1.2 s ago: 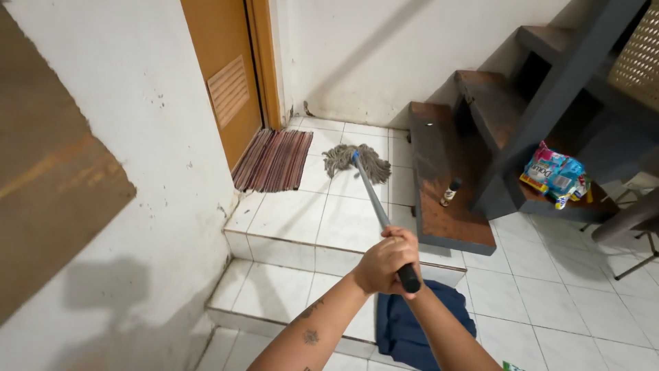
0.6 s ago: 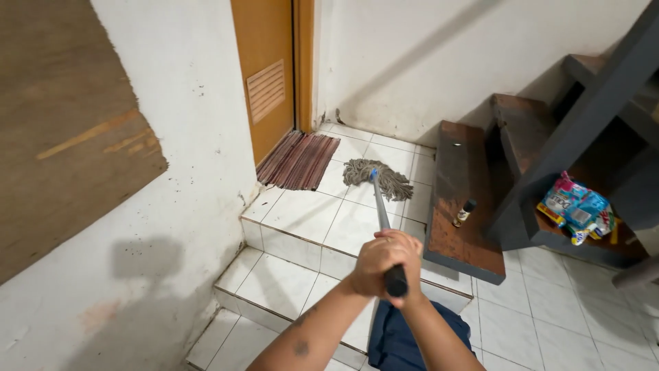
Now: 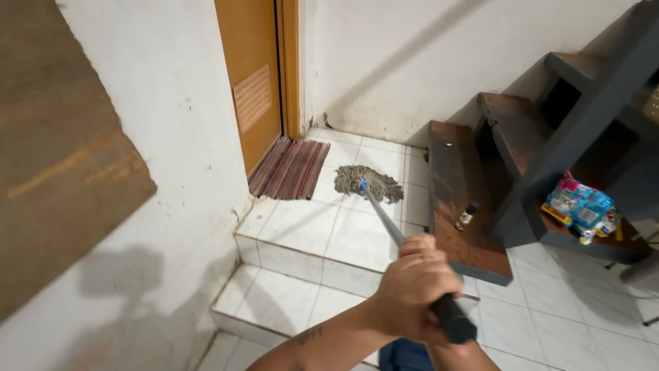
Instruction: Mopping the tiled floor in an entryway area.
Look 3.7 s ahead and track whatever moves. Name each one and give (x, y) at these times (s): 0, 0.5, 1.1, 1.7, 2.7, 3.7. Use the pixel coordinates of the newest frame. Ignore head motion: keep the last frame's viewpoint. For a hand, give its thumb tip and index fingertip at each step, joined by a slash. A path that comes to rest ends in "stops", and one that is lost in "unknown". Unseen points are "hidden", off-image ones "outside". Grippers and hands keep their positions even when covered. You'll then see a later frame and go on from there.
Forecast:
gray string mop with long handle: (383, 217) (303, 174) (293, 166) (298, 171) (388, 204) (323, 167)
left hand: (469, 345)/(453, 289) (319, 275)/(332, 238) (303, 242)/(295, 242) (296, 236)/(286, 229) (429, 273)/(416, 283) (332, 223)/(319, 225)
right hand: (418, 268)/(411, 263) (309, 211)/(314, 216) (285, 208)/(292, 207) (305, 216)/(305, 217) (385, 253)/(383, 248) (335, 215)/(329, 204)

